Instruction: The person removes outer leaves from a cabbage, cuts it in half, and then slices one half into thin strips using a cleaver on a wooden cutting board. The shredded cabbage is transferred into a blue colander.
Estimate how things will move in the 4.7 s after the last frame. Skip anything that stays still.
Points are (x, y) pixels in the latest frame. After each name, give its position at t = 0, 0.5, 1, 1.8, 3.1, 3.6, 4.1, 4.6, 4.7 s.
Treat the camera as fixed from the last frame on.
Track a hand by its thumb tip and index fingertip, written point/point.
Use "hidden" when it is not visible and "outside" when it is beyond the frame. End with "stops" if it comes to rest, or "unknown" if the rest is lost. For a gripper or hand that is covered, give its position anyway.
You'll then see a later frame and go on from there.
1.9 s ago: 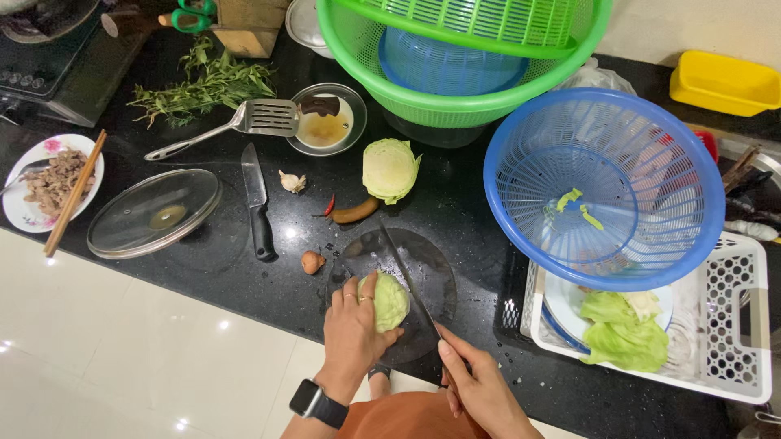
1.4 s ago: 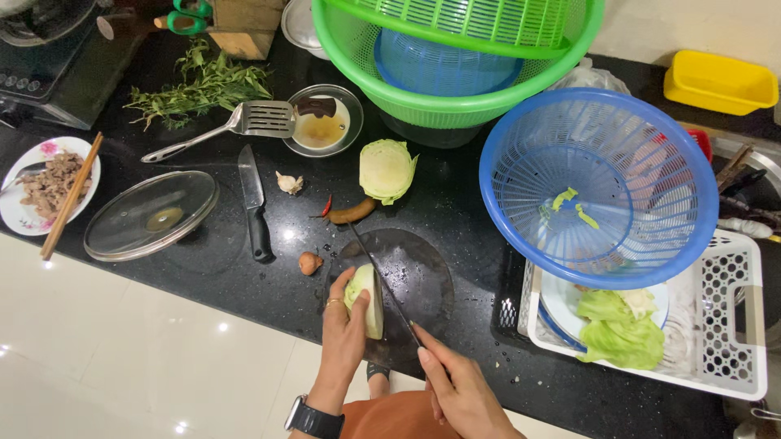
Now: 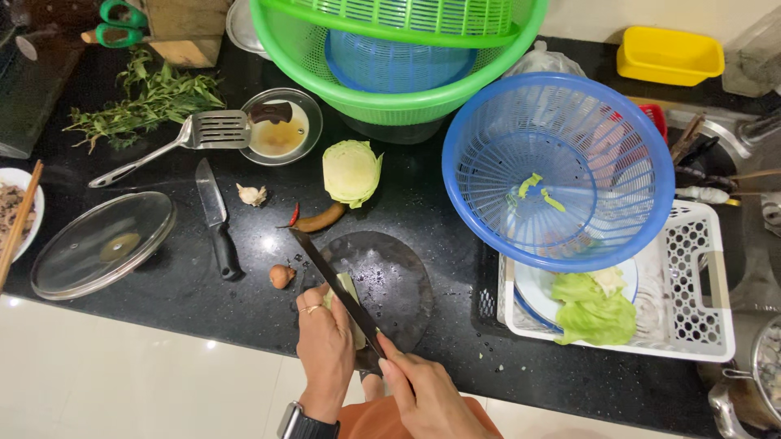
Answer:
cleaver with wooden handle: (348, 301) (364, 303) (357, 315) (374, 329) (341, 299) (353, 311) (340, 299) (349, 310) (352, 322)
cabbage half: (344, 306) (350, 309) (352, 324) (343, 313) (338, 320) (330, 316) (331, 320) (325, 316) (324, 317)
left hand: (338, 297)/(331, 288) (343, 289)/(338, 281) (332, 294)/(329, 286) (370, 340)/(327, 287) (366, 336)/(322, 293) (358, 333)/(317, 294) (357, 336)/(317, 299) (352, 332)/(328, 305) (350, 331)/(332, 306)
right hand: (388, 364)/(383, 335) (398, 363)/(392, 337) (393, 368)/(388, 340) (425, 392)/(416, 365) (379, 342)/(377, 323) (403, 356)/(395, 336) (381, 341)/(379, 325) (397, 351)/(390, 332) (409, 369)/(398, 344)

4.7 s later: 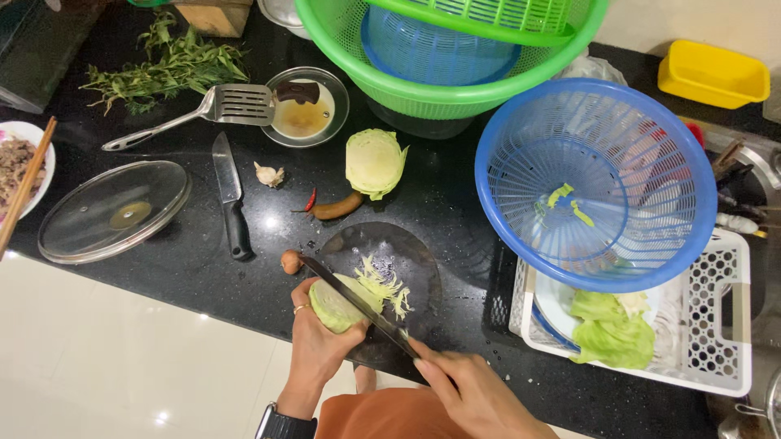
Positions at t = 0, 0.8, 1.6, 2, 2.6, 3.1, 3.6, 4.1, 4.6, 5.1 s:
cleaver with wooden handle: (369, 312) (364, 315) (354, 290) (381, 303) (359, 317) (344, 292) (344, 282) (374, 298) (364, 324) (364, 323)
cabbage half: (340, 304) (337, 301) (330, 299) (334, 296) (331, 296) (325, 297) (330, 297) (320, 296) (332, 298) (327, 300)
left hand: (366, 321)/(349, 293) (362, 323)/(337, 290) (353, 307)/(320, 278) (345, 310)/(315, 275) (355, 316)/(341, 291) (356, 312)/(328, 280) (360, 311)/(335, 284) (332, 306)/(302, 276) (359, 312)/(323, 278) (356, 314)/(314, 277)
right hand: (425, 365)/(413, 339) (416, 375)/(405, 342) (389, 335)/(387, 315) (422, 348)/(416, 335) (413, 376)/(405, 347) (391, 349)/(386, 327) (382, 328)/(381, 312) (414, 346)/(408, 334) (425, 393)/(416, 364) (406, 376)/(398, 347)

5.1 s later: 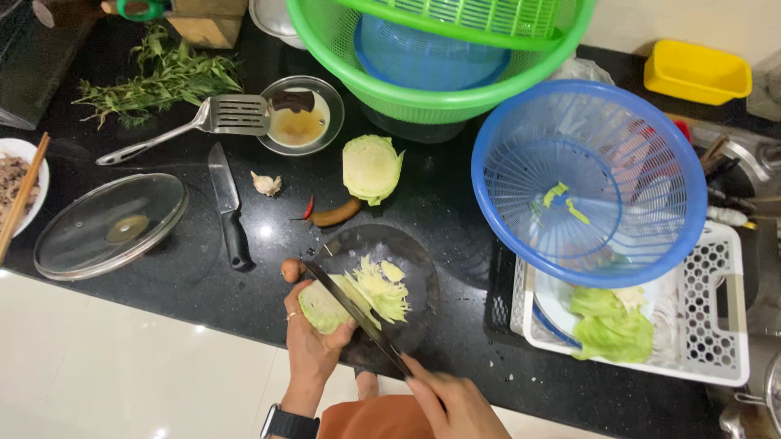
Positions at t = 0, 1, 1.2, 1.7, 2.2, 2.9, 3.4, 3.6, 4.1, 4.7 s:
cleaver with wooden handle: (366, 324) (357, 302) (368, 293) (361, 327) (356, 320) (346, 305) (361, 287) (369, 297) (359, 327) (354, 315)
cabbage half: (328, 304) (302, 297) (330, 304) (329, 300) (327, 299) (324, 305) (327, 298) stops
left hand: (358, 316)/(314, 282) (314, 303)/(287, 280) (350, 324)/(308, 285) (357, 318)/(319, 286) (356, 317)/(312, 284) (357, 321)/(312, 288) (345, 318)/(305, 282) (355, 319)/(308, 278) stops
right hand: (410, 375)/(401, 347) (395, 340)/(391, 326) (407, 333)/(410, 359) (420, 390)/(410, 359) (401, 375)/(392, 342) (391, 356)/(389, 337) (398, 329)/(395, 344) (403, 336)/(395, 323) (416, 389)/(407, 358) (396, 371)/(390, 343)

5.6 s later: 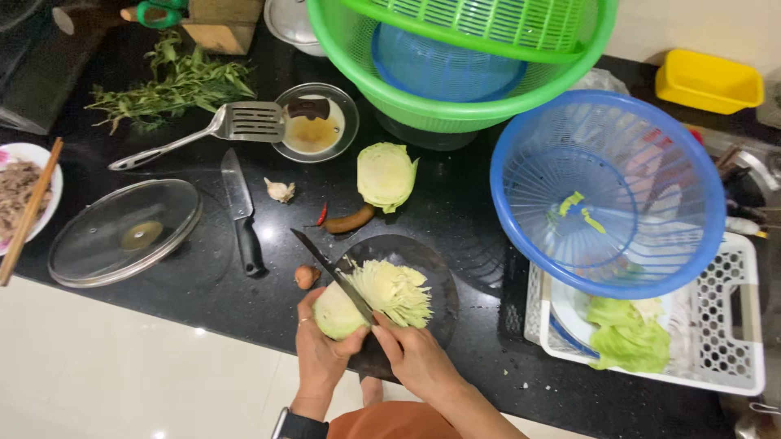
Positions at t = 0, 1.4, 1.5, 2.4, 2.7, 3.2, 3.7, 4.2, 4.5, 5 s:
cleaver with wooden handle: (345, 287) (379, 338) (383, 346) (365, 313) (346, 286) (380, 307) (376, 343) (365, 332) (350, 314) (347, 302)
cabbage half: (339, 310) (350, 310) (352, 311) (345, 315) (349, 320) (354, 314) (352, 312) (348, 314) stops
right hand: (383, 332)/(380, 318) (443, 407)/(429, 377) (447, 415)/(435, 382) (409, 368)/(400, 348) (387, 334)/(383, 320) (425, 361)/(415, 344) (443, 413)/(429, 376) (420, 392)/(409, 360) (403, 375)/(397, 349) (391, 356)/(387, 338)

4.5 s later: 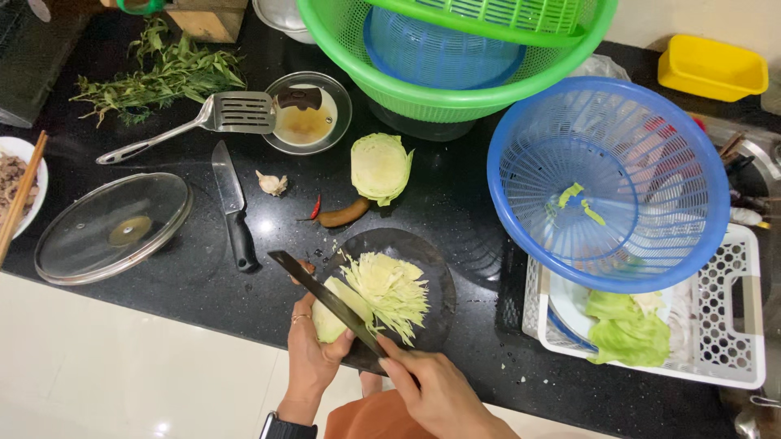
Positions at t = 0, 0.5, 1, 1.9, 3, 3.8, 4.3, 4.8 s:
cleaver with wooden handle: (339, 310) (335, 297) (333, 282) (361, 336) (361, 321) (383, 302) (449, 267) (439, 266)
cabbage half: (337, 311) (334, 312) (337, 314) (344, 310) (343, 312) (363, 318) (385, 312) (385, 312)
shredded cabbage: (387, 290) (387, 290) (387, 290) (387, 290) (387, 290) (387, 290) (387, 290) (417, 283)
left hand: (358, 326)/(321, 287) (357, 324)/(321, 291) (355, 322)/(323, 289) (359, 320)/(335, 292) (361, 326)/(319, 285) (390, 338)/(331, 293) (391, 313)/(366, 246) (385, 305)/(377, 238)
right hand: (394, 370)/(388, 344) (382, 351)/(378, 332) (372, 326)/(368, 310) (424, 408)/(412, 368) (405, 376)/(399, 352) (421, 344)/(408, 334) (475, 305)/(465, 309) (478, 315)/(468, 303)

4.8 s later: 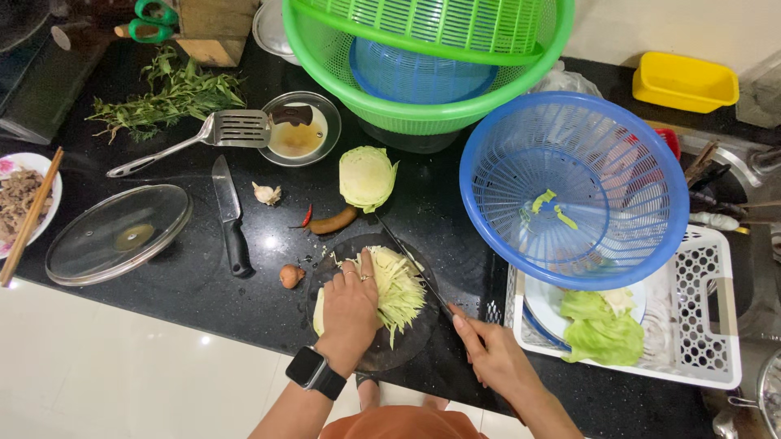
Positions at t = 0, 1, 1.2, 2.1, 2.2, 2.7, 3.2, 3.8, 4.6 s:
cleaver with wooden handle: (421, 276) (429, 326) (429, 329) (628, 227) (627, 225) (639, 229) (626, 239) (593, 232) (395, 311)
cabbage half: (321, 312) (321, 312) (321, 312) (321, 312) (321, 312) (321, 312) (321, 312) (321, 312) (345, 330)
shredded cabbage: (393, 289) (398, 289) (401, 290) (564, 205) (564, 205) (544, 204) stops
left hand: (371, 314)/(362, 249) (387, 318)/(397, 255) (388, 320)/(397, 257) (537, 234)/(582, 139) (537, 234)/(585, 140) (437, 200)/(437, 205) (466, 237)/(470, 229) (509, 198)/(514, 178) (353, 330)/(332, 303)
right hand: (458, 322)/(451, 312) (459, 337)/(463, 390) (464, 344)/(467, 400) (661, 263)/(634, 307) (662, 265)/(633, 305) (683, 277)/(643, 313) (676, 305)/(634, 345) (631, 304)/(587, 339) (432, 362)/(418, 346)

